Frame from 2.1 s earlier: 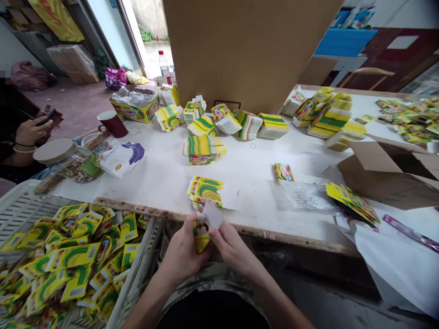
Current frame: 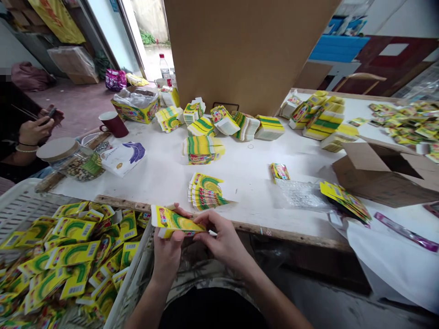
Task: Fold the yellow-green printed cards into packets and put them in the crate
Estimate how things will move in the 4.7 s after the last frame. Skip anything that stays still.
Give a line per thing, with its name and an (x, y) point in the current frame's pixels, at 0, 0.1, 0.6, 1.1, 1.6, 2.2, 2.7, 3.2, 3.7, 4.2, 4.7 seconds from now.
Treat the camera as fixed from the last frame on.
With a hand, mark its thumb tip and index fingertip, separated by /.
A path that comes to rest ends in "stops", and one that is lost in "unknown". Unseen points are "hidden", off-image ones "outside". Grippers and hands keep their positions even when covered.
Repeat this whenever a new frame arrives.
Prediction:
yellow-green printed card packet: (176, 221) (181, 220) (194, 214) (206, 232) (201, 224) (198, 222) (99, 226) hidden hidden hidden hidden
yellow-green printed card packet: hidden hidden hidden hidden hidden (208, 183) (207, 184) (207, 186) (178, 221) (194, 220) (211, 237)
left hand: (184, 226)/(178, 214) (184, 227)/(178, 215) (173, 218)/(162, 198) (215, 242)/(203, 210) (205, 235)/(196, 210) (199, 233)/(186, 210) (159, 214)/(168, 205) (179, 221)/(181, 208) (169, 230)/(182, 213) (174, 239)/(167, 195) (214, 244)/(207, 218)
right hand: (191, 238)/(194, 228) (198, 229)/(200, 226) (211, 216)/(207, 219) (213, 218)/(212, 198) (208, 227)/(195, 214) (204, 226)/(208, 197) (219, 197)/(219, 192) (214, 204)/(217, 198) (189, 245)/(194, 224) (214, 221)/(203, 225) (206, 224)/(201, 207)

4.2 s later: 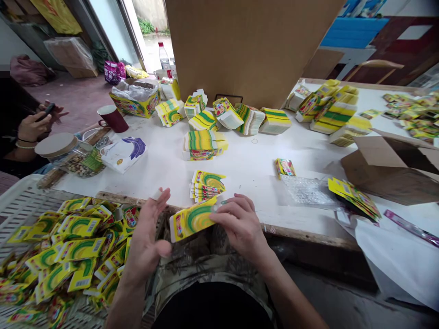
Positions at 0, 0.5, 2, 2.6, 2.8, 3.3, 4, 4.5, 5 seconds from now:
yellow-green printed card packet: (195, 219) (213, 237) hidden hidden hidden hidden hidden hidden hidden
yellow-green printed card packet: (209, 179) (209, 179) (211, 182) (176, 229) (181, 224) (189, 215) (196, 231) (201, 232) (199, 226)
left hand: (175, 240)/(168, 192) (216, 242)/(209, 216) (133, 227)/(161, 209) (166, 229)/(178, 217) (183, 233)/(184, 212) (186, 216)/(186, 210) (209, 242)/(200, 214) (210, 241)/(200, 216) (201, 239)/(194, 215)
right hand: (217, 219)/(205, 223) (209, 222)/(203, 205) (220, 192)/(222, 188) (183, 262)/(194, 234) (195, 238)/(198, 228) (201, 227)/(207, 225) (207, 234)/(206, 216) (203, 234)/(198, 206) (210, 238)/(199, 226)

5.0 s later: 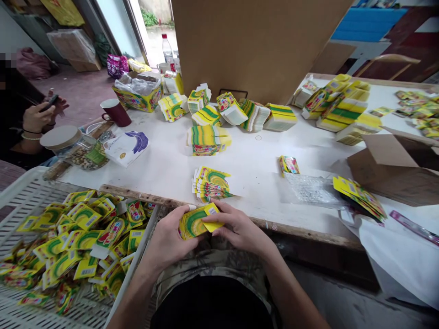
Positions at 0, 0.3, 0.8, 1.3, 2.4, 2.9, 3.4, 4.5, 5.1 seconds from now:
yellow-green printed card packet: (200, 220) (206, 217) (96, 232) (78, 236) stops
yellow-green printed card packet: (213, 175) (213, 175) (214, 177) (180, 220) (196, 210) (200, 206) (196, 212) (207, 228) (205, 211)
left hand: (202, 233)/(195, 209) (210, 231)/(198, 206) (106, 236)/(146, 206) (175, 225)/(191, 200) unknown
right hand: (211, 232)/(201, 221) (211, 226)/(214, 192) (223, 189)/(224, 183) (196, 236)/(211, 233) (197, 230)/(204, 214) (211, 219)/(214, 215) (206, 220)/(209, 223) (208, 226)/(204, 197) (215, 219)/(206, 209)

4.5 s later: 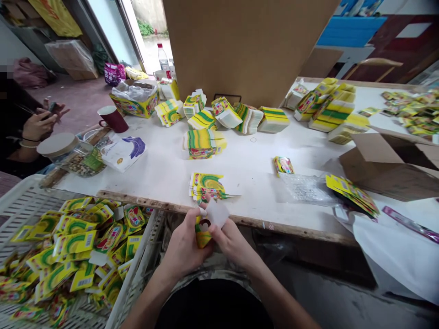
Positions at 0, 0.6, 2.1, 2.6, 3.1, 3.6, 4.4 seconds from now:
yellow-green printed card packet: (204, 229) (202, 214) hidden hidden hidden hidden hidden
yellow-green printed card packet: (207, 181) (207, 181) (212, 180) (212, 178) (215, 175) (185, 220) (200, 206)
pile of folded yellow-green packets: (77, 256) (77, 256) (81, 255) (89, 255) (86, 255) (82, 255) (82, 255)
left hand: (211, 238)/(206, 212) (205, 224)/(192, 203) (134, 231)/(125, 218) (103, 226)/(90, 223) unknown
right hand: (205, 227)/(201, 199) (213, 220)/(204, 211) (220, 188)/(227, 183) (216, 186)/(227, 182) (223, 184)/(231, 178) (204, 224)/(208, 221) (209, 223)/(210, 218)

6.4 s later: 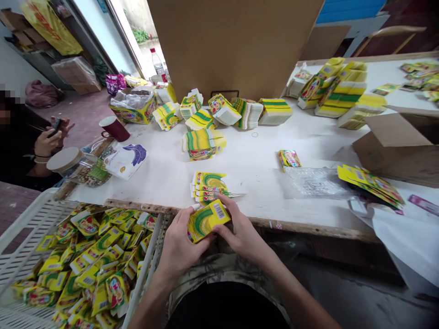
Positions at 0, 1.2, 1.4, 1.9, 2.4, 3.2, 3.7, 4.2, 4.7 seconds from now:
yellow-green printed card packet: (210, 180) (189, 218) (190, 215) (204, 221) (212, 225) (209, 224) (203, 228) (113, 235) hidden
left hand: (210, 233)/(197, 211) (184, 225)/(194, 210) (191, 215)/(191, 212) (217, 232)/(201, 205) (220, 234)/(205, 209) (211, 232)/(201, 210) (205, 237)/(200, 214) (129, 248)/(135, 219) (190, 232)/(187, 225)
right hand: (215, 226)/(217, 197) (198, 239)/(201, 224) (212, 220)/(212, 223) (218, 223)/(228, 192) (216, 215)/(208, 206) (220, 227)/(206, 210) (220, 235)/(208, 227) (221, 203)/(219, 191) (223, 195)/(225, 187)

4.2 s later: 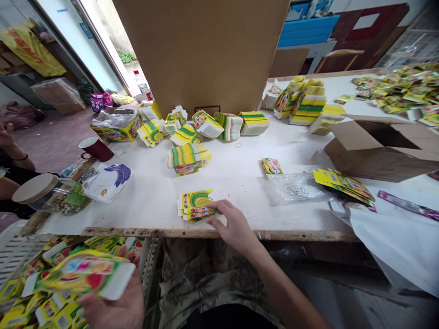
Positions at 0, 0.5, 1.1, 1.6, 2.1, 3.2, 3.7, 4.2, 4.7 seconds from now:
left hand: (105, 287)/(115, 249) (181, 254)/(177, 246) (177, 253)/(178, 255) (189, 269)/(188, 267) (156, 216)/(141, 207) unknown
right hand: (208, 220)/(205, 207) (211, 210)/(212, 201) (211, 209)/(212, 201) (211, 205)/(213, 200) (211, 204)/(212, 201) (214, 203)/(214, 201) (210, 205)/(212, 205) stops

